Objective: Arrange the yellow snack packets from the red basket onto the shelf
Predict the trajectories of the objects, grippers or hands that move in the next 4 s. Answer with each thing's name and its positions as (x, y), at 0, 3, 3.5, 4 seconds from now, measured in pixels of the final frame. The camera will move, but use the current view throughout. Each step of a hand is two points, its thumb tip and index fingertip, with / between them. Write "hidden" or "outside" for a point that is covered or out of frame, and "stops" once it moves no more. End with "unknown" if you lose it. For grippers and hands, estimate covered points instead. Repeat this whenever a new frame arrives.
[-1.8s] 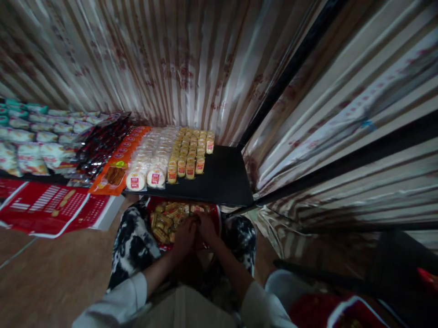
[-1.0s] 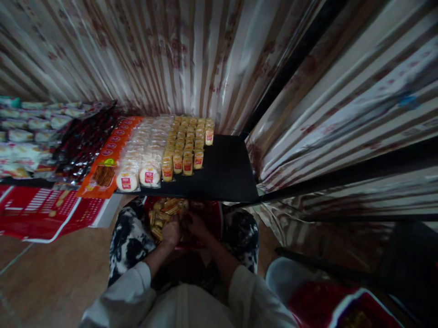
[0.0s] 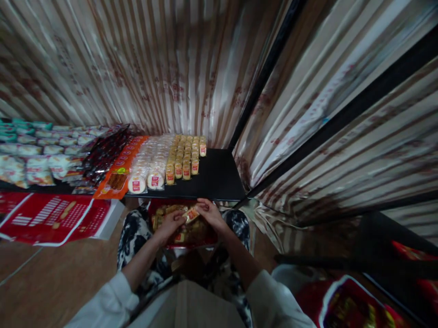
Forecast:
yellow snack packet: (192, 215) (203, 154) stops
left hand: (188, 217)/(188, 215) (187, 220)/(190, 217) (183, 238)/(185, 238) unknown
right hand: (195, 208)/(196, 201) (193, 218)/(186, 214) unknown

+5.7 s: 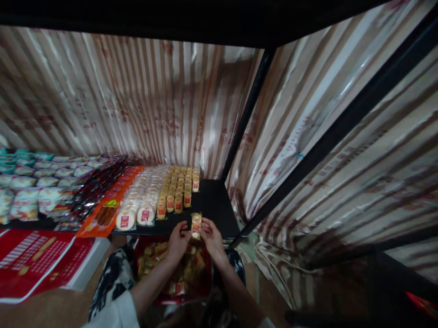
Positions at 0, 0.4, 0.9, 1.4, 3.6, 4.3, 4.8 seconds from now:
yellow snack packet: (196, 225) (200, 194) (197, 187) (196, 186) (195, 189) (195, 189) hidden
yellow snack packet: hidden hidden hidden hidden (175, 254) (200, 207) (198, 191)
left hand: (190, 232)/(188, 224) (203, 206)/(202, 200) (201, 194)/(198, 191) (200, 195)/(199, 191) (171, 253)/(171, 245) (194, 213)/(193, 203) (202, 201)/(200, 196)
right hand: (198, 228)/(201, 220) (202, 199)/(205, 193) (199, 192)/(200, 186) (200, 191)/(198, 188) unknown

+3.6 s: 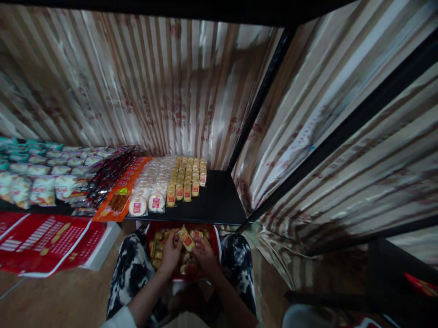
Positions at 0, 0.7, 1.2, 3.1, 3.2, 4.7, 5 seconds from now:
yellow snack packet: (186, 239) (209, 196) (206, 181) stops
yellow snack packet: hidden hidden hidden hidden hidden (202, 213) (205, 202)
left hand: (182, 237)/(182, 231) (204, 201)/(202, 192) (210, 190)/(208, 186) (177, 267)/(186, 264) (177, 266)/(184, 262) (202, 221)/(198, 216) (204, 211)/(201, 207)

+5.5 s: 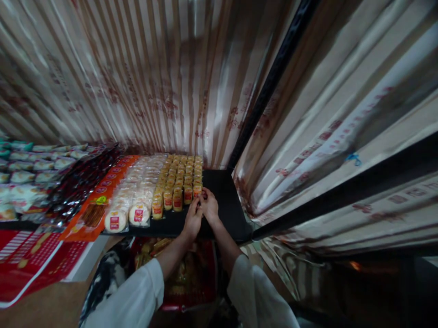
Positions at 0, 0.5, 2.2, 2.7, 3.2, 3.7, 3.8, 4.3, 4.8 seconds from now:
yellow snack packet: hidden hidden hidden (178, 248) (182, 249) (187, 255) (188, 248) (198, 201) (197, 197)
right hand: (200, 195)/(201, 189) (199, 195)/(201, 190) (190, 248)/(186, 241) (183, 258)/(179, 252) (186, 258)/(182, 253) (192, 265)/(188, 260) (193, 257)/(189, 249) (201, 207)/(200, 201) (200, 202)/(200, 199)

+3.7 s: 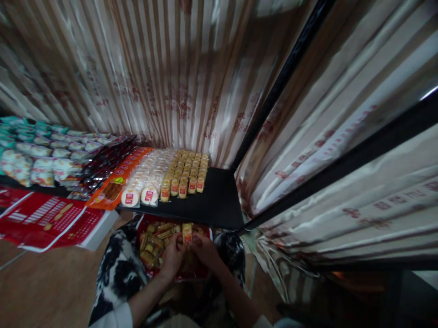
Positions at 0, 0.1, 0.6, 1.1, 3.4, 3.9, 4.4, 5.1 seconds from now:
yellow snack packet: (187, 234) (188, 228) (201, 191) stops
yellow snack packet: hidden hidden hidden hidden hidden (171, 249) (170, 260) (168, 266)
left hand: (185, 242)/(185, 235) (187, 235)/(186, 227) (201, 204)/(200, 194) (200, 199)/(201, 192) (169, 252)/(170, 249) (165, 256)/(163, 250) (161, 264)/(160, 260) (158, 266)/(161, 263)
right hand: (190, 242)/(187, 238) (192, 235)/(189, 229) (203, 196)/(203, 192) (203, 193)/(203, 190) (173, 250)/(170, 245) (182, 252)/(178, 241) (179, 259)/(175, 247) (179, 259)/(177, 262)

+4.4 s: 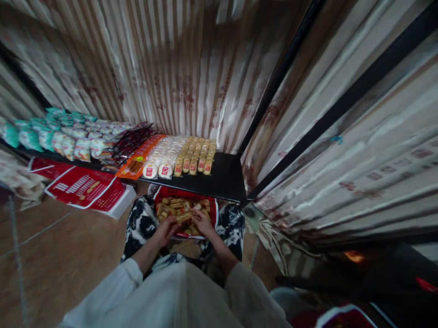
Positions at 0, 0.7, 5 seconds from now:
yellow snack packet: (184, 218) (183, 219) (219, 148)

